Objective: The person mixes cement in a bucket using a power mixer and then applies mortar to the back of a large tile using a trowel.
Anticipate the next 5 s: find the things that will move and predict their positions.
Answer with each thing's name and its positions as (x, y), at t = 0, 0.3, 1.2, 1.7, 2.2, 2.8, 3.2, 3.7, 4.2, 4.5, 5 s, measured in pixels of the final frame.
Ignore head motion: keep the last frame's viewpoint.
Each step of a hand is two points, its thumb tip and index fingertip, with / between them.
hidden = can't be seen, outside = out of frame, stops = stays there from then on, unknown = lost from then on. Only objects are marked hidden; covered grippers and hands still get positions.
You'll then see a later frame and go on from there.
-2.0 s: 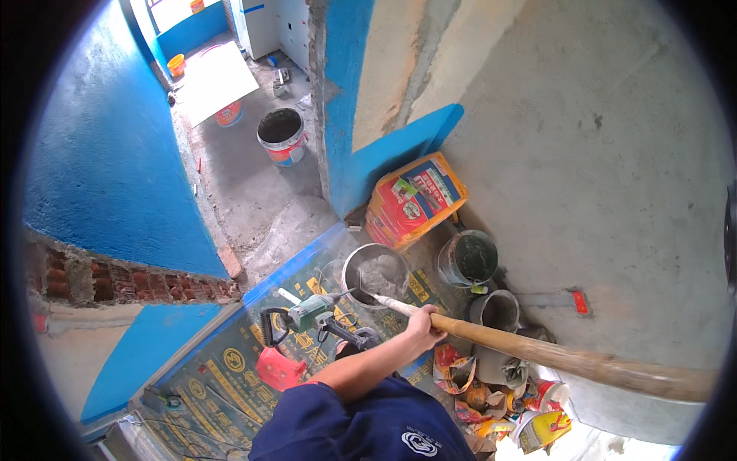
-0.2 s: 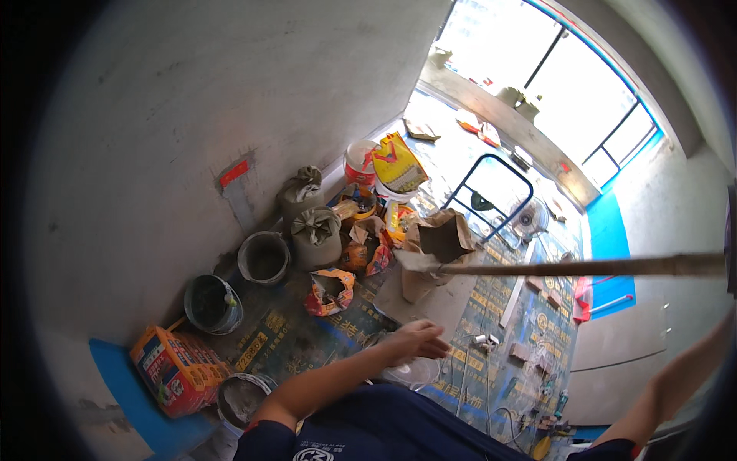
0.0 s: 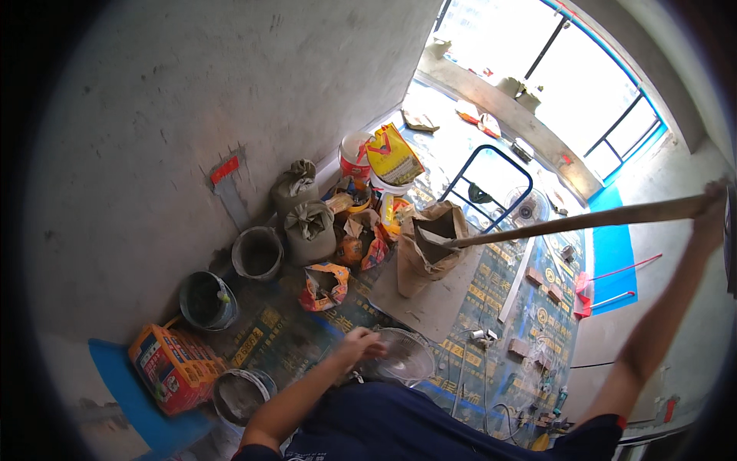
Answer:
long wooden-handled shovel: (541, 228) (480, 249) (458, 311) stops
green electric power mixer: (274, 460) (274, 460) outside (289, 458) (307, 454) (313, 441) (305, 436) (296, 427) (298, 430) (308, 434) (317, 434)
left hand: (374, 334)/(376, 338) (282, 397)/(284, 400) outside outside outside (316, 458)/(317, 460) (313, 454)/(311, 456) (309, 447)/(307, 449) (312, 448)/(311, 451) (318, 453)/(318, 457) (325, 451)/(321, 448)
right hand: (692, 170)/(688, 169) (566, 250)/(563, 247) (411, 354)/(412, 352) (297, 435)/(291, 427) (304, 436)/(302, 433) (314, 425)/(309, 423) (303, 419)/(301, 417) (293, 408)/(289, 409) (292, 413)/(291, 413) (297, 417)/(296, 417) (309, 416)/(306, 416)

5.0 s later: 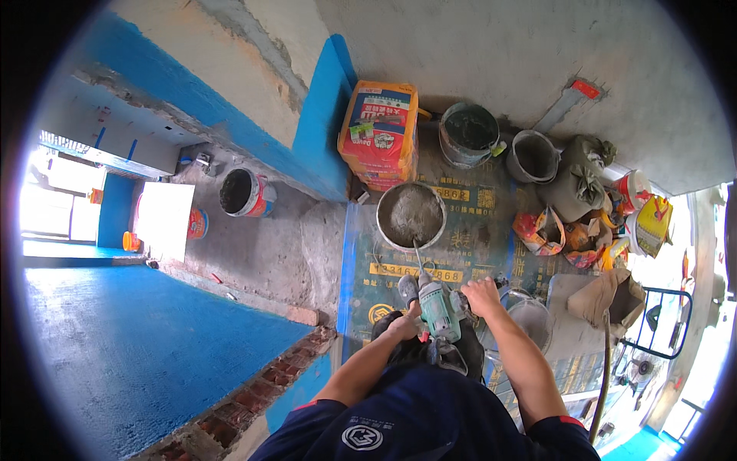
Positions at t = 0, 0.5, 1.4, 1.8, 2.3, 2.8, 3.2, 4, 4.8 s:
green electric power mixer: (436, 309) (446, 312) (455, 309) (452, 310) (451, 305) (452, 294) (448, 281) (458, 226) (484, 201)
left hand: (423, 326)/(417, 319) (428, 328)/(424, 317) (439, 330)/(427, 326) (441, 335)/(427, 325) (439, 327)/(432, 321) (436, 316)/(429, 311) (436, 311)/(424, 305) (454, 262)/(445, 266) (473, 235)/(465, 239)
right hand: (472, 295)/(468, 292) (483, 298)/(476, 295) (492, 295)/(489, 296) (489, 292)/(486, 294) (485, 283)/(484, 286) (491, 273)/(489, 275) (482, 251)/(480, 253) (481, 187)/(478, 190) (502, 169)/(497, 172)

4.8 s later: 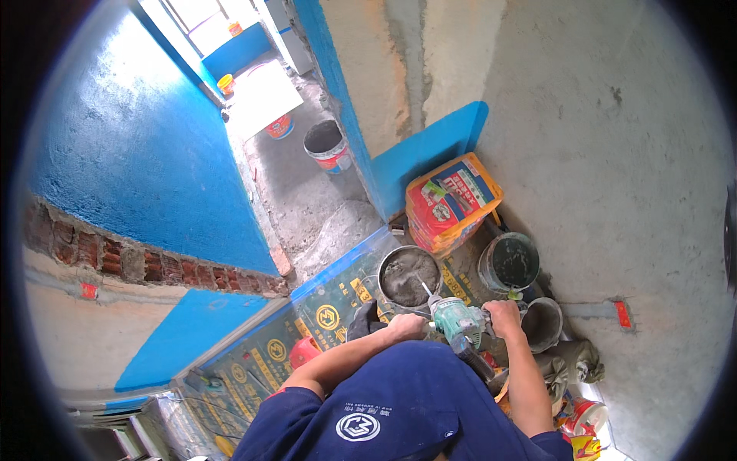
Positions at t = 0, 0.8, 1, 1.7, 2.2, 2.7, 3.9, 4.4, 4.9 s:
green electric power mixer: (456, 320) (432, 339) (411, 340) (383, 335) (379, 330) (380, 331) (381, 322) (379, 330) (372, 342)
left hand: (425, 334)/(419, 330) (399, 343)/(401, 332) (378, 344)/(388, 334) (359, 346)/(359, 339) (356, 344)/(355, 337) (353, 343)/(355, 335) (360, 340)/(361, 331) (355, 341)/(355, 331) (347, 345)/(350, 337)
right hand: (491, 313)/(486, 312) (470, 345)/(466, 344) (450, 351)/(446, 348) (420, 332)/(417, 333) (413, 326)/(411, 328) (414, 328)/(411, 330) (416, 315)/(413, 317) (414, 334)/(411, 335) (409, 348)/(405, 347)

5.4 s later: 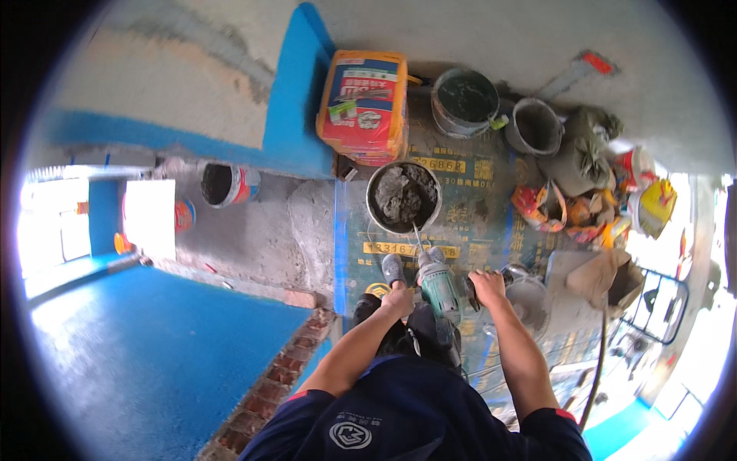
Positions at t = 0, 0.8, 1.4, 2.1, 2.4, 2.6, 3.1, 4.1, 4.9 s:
green electric power mixer: (439, 288) (424, 292) (408, 301) (415, 304) (431, 297) (439, 292) (452, 281) (431, 254) (439, 256)
left hand: (407, 308)/(403, 301) (393, 304)/(390, 294) (375, 313)/(369, 300) (380, 312)/(372, 299) (397, 307)/(383, 296) (405, 305)/(391, 294) (427, 307)/(408, 295) (393, 281)/(389, 264) (394, 276)/(389, 258)
right hand: (476, 284)/(471, 280) (458, 297)/(458, 289) (443, 317)/(446, 306) (450, 313)/(454, 303) (467, 298)/(472, 289) (476, 289)/(480, 281) (490, 263)/(488, 261) (476, 227)/(473, 227) (483, 235)/(479, 234)

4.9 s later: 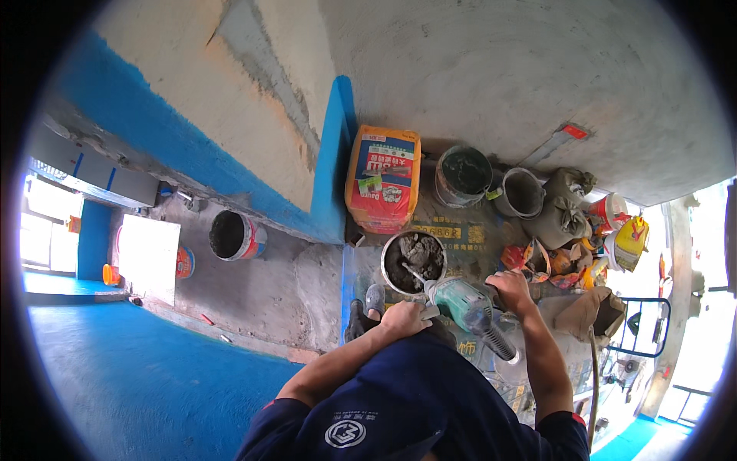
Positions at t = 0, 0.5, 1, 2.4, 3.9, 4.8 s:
green electric power mixer: (463, 305) (486, 315) (491, 320) (451, 312) (429, 320) (436, 319)
left hand: (429, 323)/(422, 310) (469, 328)/(462, 318) (474, 333)/(466, 323) (428, 336)/(423, 325) (412, 335)/(401, 328) (415, 343)/(411, 329)
right hand: (494, 286)/(491, 286) (508, 317)/(505, 309) (512, 316)/(508, 312) (489, 292)/(488, 292) (473, 299)/(471, 300) (471, 290)/(470, 293)

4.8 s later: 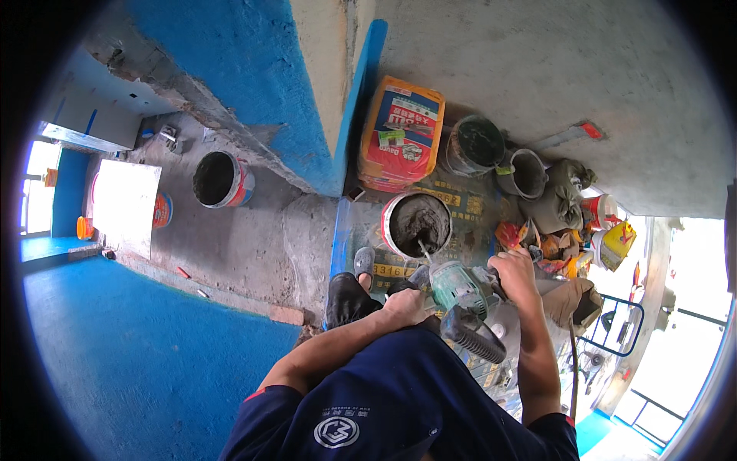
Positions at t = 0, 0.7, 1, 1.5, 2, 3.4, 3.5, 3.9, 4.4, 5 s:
green electric power mixer: (457, 290) (464, 295) (471, 299) (485, 293) (499, 281) (502, 281) (501, 282) (493, 277) (483, 271) (487, 269)
left hand: (431, 313)/(426, 298) (434, 317)/(425, 305) (439, 318)/(429, 305) (451, 314)/(450, 293) (474, 310)/(465, 295) (468, 302)/(465, 290) (465, 302)/(463, 289) (455, 303)/(454, 288) (449, 298)/(447, 284) (454, 289)/(448, 281)
right hand: (499, 265)/(496, 268) (501, 284)/(500, 280) (505, 290)/(505, 289) (517, 281)/(516, 277) (528, 262)/(525, 261) (529, 266)/(529, 265) (529, 267)/(528, 266) (525, 258)/(523, 256) (519, 247)/(515, 248) (524, 248)/(520, 248)

